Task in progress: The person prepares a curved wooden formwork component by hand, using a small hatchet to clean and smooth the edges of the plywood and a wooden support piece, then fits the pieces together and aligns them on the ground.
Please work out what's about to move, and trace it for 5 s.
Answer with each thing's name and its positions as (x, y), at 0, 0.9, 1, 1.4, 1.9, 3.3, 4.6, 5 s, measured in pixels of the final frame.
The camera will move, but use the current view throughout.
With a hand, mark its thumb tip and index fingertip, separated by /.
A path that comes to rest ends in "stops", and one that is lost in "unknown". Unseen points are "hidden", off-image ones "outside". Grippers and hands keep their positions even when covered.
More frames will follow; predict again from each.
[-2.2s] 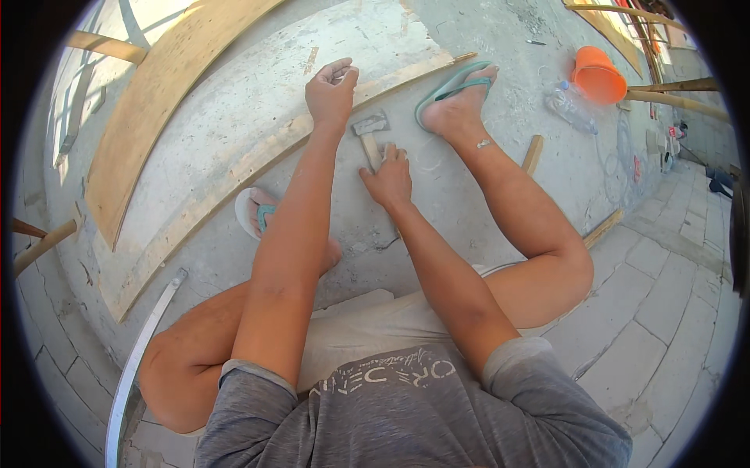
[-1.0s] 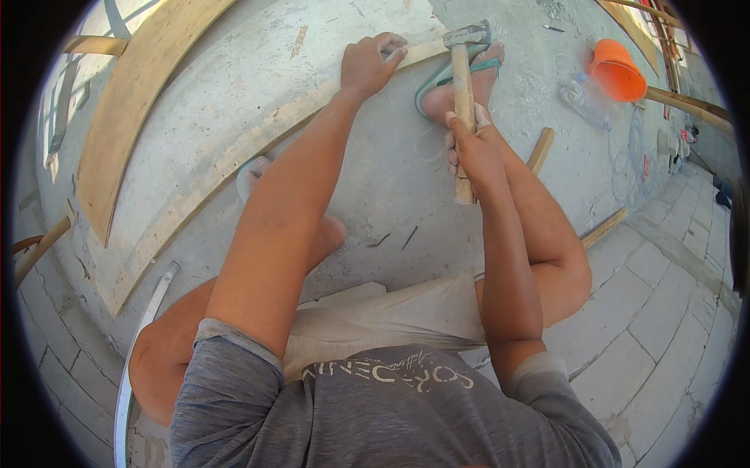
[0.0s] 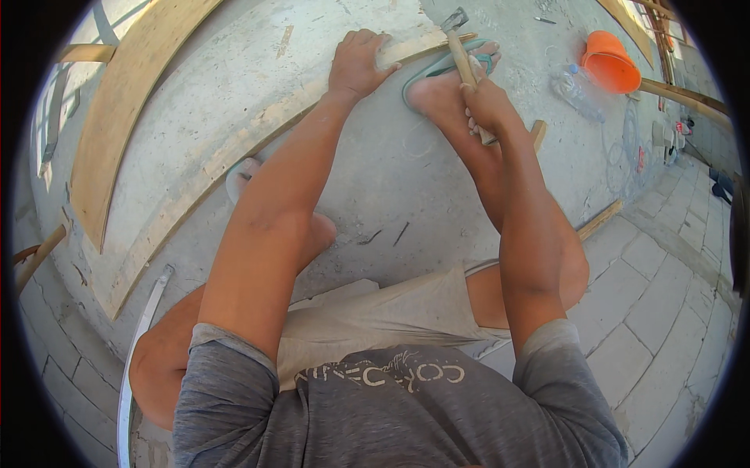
wooden-handled hammer: (462, 61) (435, 64) (438, 66) (441, 71) (423, 84) (449, 37) (459, 58) (455, 37)
left hand: (398, 60)/(389, 33) (396, 48)/(389, 42) (400, 49)/(391, 45) (397, 47)/(394, 36) (397, 47)/(389, 29) (385, 67)/(389, 34) stops
right hand: (467, 86)/(475, 60) (430, 97)/(438, 77) (433, 99)/(441, 79) (439, 119)/(452, 99) (430, 127)/(441, 115) (434, 59)/(438, 55) (448, 66)/(447, 54) (438, 59)/(453, 28)

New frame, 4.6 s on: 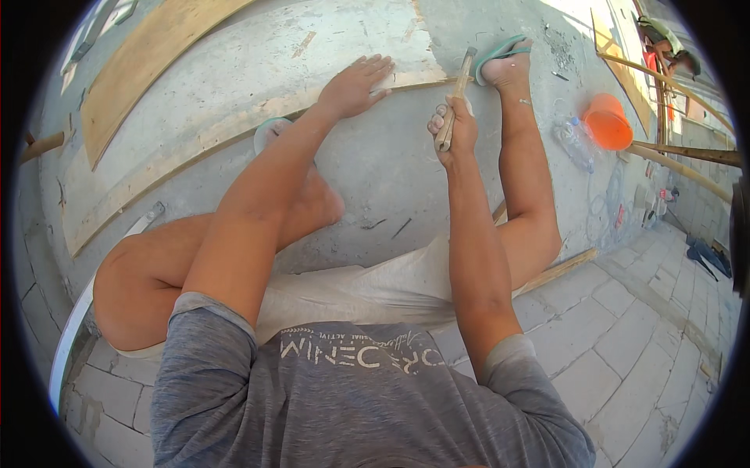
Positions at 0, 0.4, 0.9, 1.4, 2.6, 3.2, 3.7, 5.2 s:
wooden-handled hammer: (459, 91) (460, 70) (448, 84) (442, 82) (442, 70) (419, 109) (414, 98) (434, 155)
left hand: (388, 86)/(392, 60) (386, 85)/(391, 61) (383, 85)/(387, 60) (382, 85)/(371, 56) (385, 90)/(370, 61) (382, 88)/(374, 49) (376, 83)/(369, 38) (168, 153)/(166, 169)
right hand: (448, 96)/(450, 85) (440, 87)/(461, 62) (424, 95)/(457, 61) (436, 113)/(453, 108) (433, 107)/(447, 105) (423, 139)/(436, 137) (412, 134)/(427, 138) (433, 141)/(423, 151)

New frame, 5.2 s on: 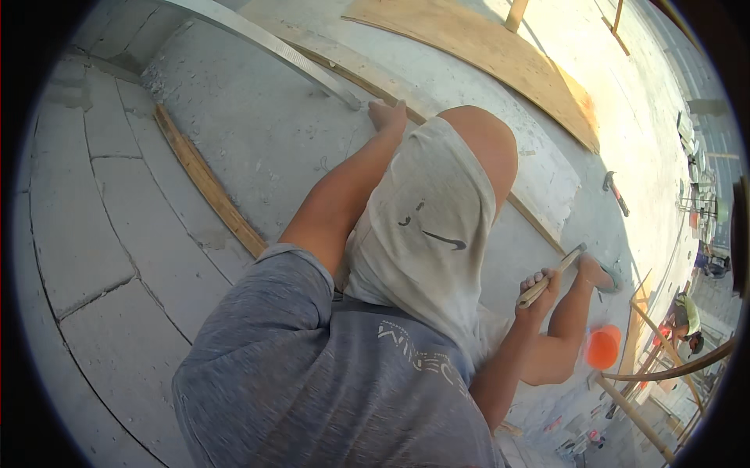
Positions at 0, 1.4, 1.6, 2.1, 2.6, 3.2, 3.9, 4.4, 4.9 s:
whitish plywood panel with wooden edge batten: (451, 117) (436, 104) (460, 112) (487, 100) (500, 95) (486, 106) stops
left hand: (404, 100)/(380, 101) (394, 46)/(381, 51) (404, 40)/(391, 42) (425, 18)/(414, 16) (439, 10)/(428, 14) (423, 19)/(412, 22) (416, 18)/(407, 25) (417, 20)/(406, 28) (419, 23)/(405, 30)
right hand: (553, 267)/(544, 268) (563, 226)/(545, 227) (582, 203)/(566, 194) (599, 185)/(585, 182) (605, 171)/(589, 169) (533, 243)/(526, 241) stops

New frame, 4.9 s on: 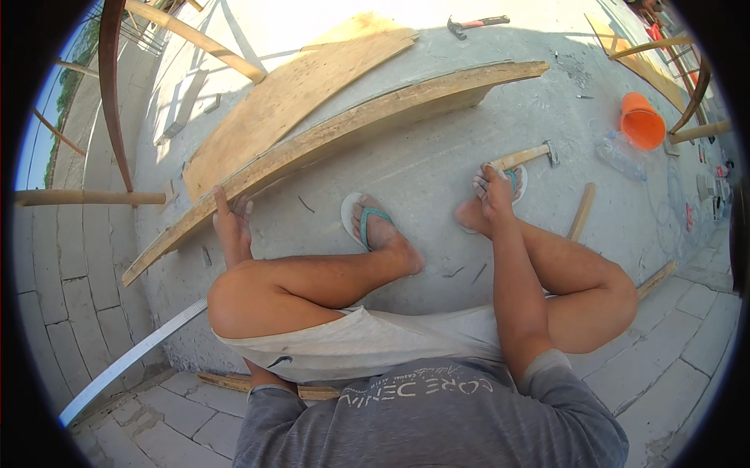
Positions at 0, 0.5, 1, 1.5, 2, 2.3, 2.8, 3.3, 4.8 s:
whitish plywood panel with wooden edge batten: (340, 131) (323, 155) (304, 166) (338, 127) (372, 118) (361, 114) (365, 121) (361, 155) (340, 189)
left hand: (216, 185)/(226, 188) (223, 191)/(235, 189) (224, 200)/(237, 197) (209, 202)/(219, 196) (220, 194)/(230, 194) (218, 187)/(238, 191) (222, 191)/(235, 195) (228, 210)/(237, 206) (282, 100)/(275, 114)
right hand: (485, 162)/(481, 162) (489, 163)/(485, 162) (488, 160)/(483, 159) (459, 155)/(458, 159) (460, 160)/(456, 164) (449, 143)/(443, 153) (399, 136)/(389, 147) (398, 134)/(389, 137) (497, 114)/(492, 113)

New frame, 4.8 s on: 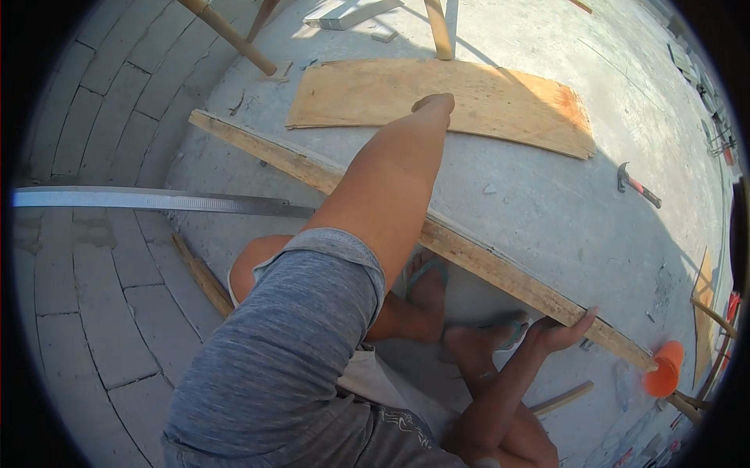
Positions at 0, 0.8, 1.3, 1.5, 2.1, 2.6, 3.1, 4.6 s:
whitish plywood panel with wooden edge batten: (439, 240) (437, 236) (461, 212) (477, 199) (477, 224) (475, 234) (480, 233) (477, 219)
tan plywood sheet: (457, 99) (461, 76) (484, 78) (509, 76) (478, 143) (475, 149) (472, 138) (513, 191)
left hand: (454, 98)/(436, 101) (441, 61)/(438, 67) (437, 40)/(450, 44) (444, 37)/(454, 42) (402, 126)/(407, 118) (395, 147)/(402, 141) (403, 143)/(406, 137) (417, 201)/(404, 142)
right hand: (596, 309)/(592, 295) (597, 312)/(594, 296) (604, 259)/(594, 253) (610, 242)/(606, 237) (601, 267)/(603, 255) (601, 282)/(597, 262) (597, 297)/(592, 275) (619, 288)/(613, 294)

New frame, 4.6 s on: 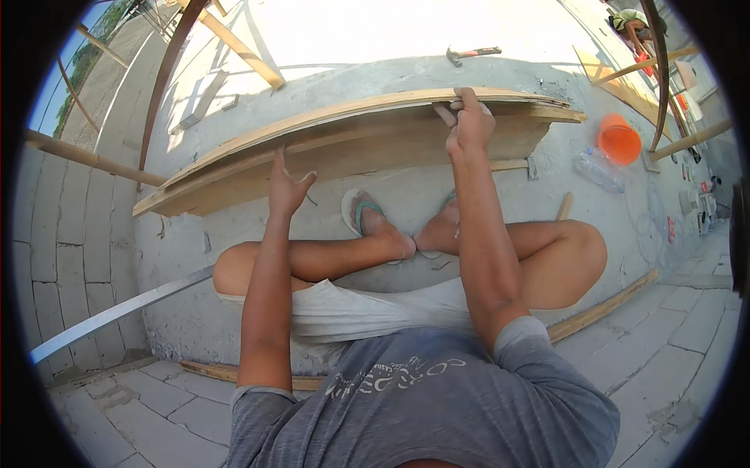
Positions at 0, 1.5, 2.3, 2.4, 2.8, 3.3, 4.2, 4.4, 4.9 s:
whitish plywood panel with wooden edge batten: (357, 146) (300, 170) (310, 163) (304, 165) (299, 170) (310, 171) (304, 170) (307, 165) (317, 162)
tan plywood sheet: (357, 108) (418, 99) (431, 61) (420, 54) (417, 55) (430, 51) (442, 66) (447, 57) (452, 73)
left hand: (313, 168)/(280, 140) (295, 126)/(296, 124) (281, 134)/(252, 140) (271, 139)/(242, 150) (266, 149)/(235, 161) (264, 140)/(236, 145) (252, 136)/(257, 138) (265, 141)/(257, 137) (271, 142)/(244, 140)
right hand: (458, 83)/(460, 90) (528, 149)/(526, 134) (552, 157)/(545, 131) (553, 157)/(547, 129) (569, 156)/(567, 122) (577, 153)/(581, 118) (582, 166)/(586, 121) (601, 166)/(607, 125) (583, 155)/(585, 135)

